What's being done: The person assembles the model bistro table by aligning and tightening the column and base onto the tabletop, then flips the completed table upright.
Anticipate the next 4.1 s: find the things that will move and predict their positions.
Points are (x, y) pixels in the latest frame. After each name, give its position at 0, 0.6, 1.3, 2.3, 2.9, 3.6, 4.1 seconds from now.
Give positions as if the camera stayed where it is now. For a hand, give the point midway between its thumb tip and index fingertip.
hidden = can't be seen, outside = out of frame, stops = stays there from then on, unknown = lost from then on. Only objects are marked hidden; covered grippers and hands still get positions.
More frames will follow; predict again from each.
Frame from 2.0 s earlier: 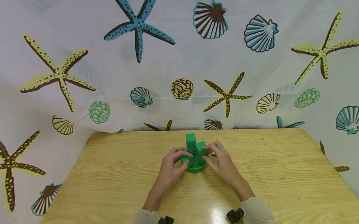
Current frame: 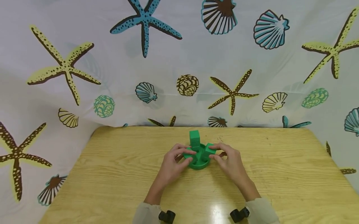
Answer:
green round tabletop with attached legs: (198, 157) (198, 157) (198, 157) (196, 161) (195, 145) (197, 145) (200, 148)
green block-shaped table leg: (209, 151) (209, 151) (208, 152) (206, 152) (206, 133) hidden hidden
left hand: (183, 152) (183, 151) (183, 151) (180, 153) (176, 139) (176, 139) (180, 142)
right hand: (197, 148) (196, 148) (196, 147) (195, 151) (196, 144) (198, 140) (199, 140)

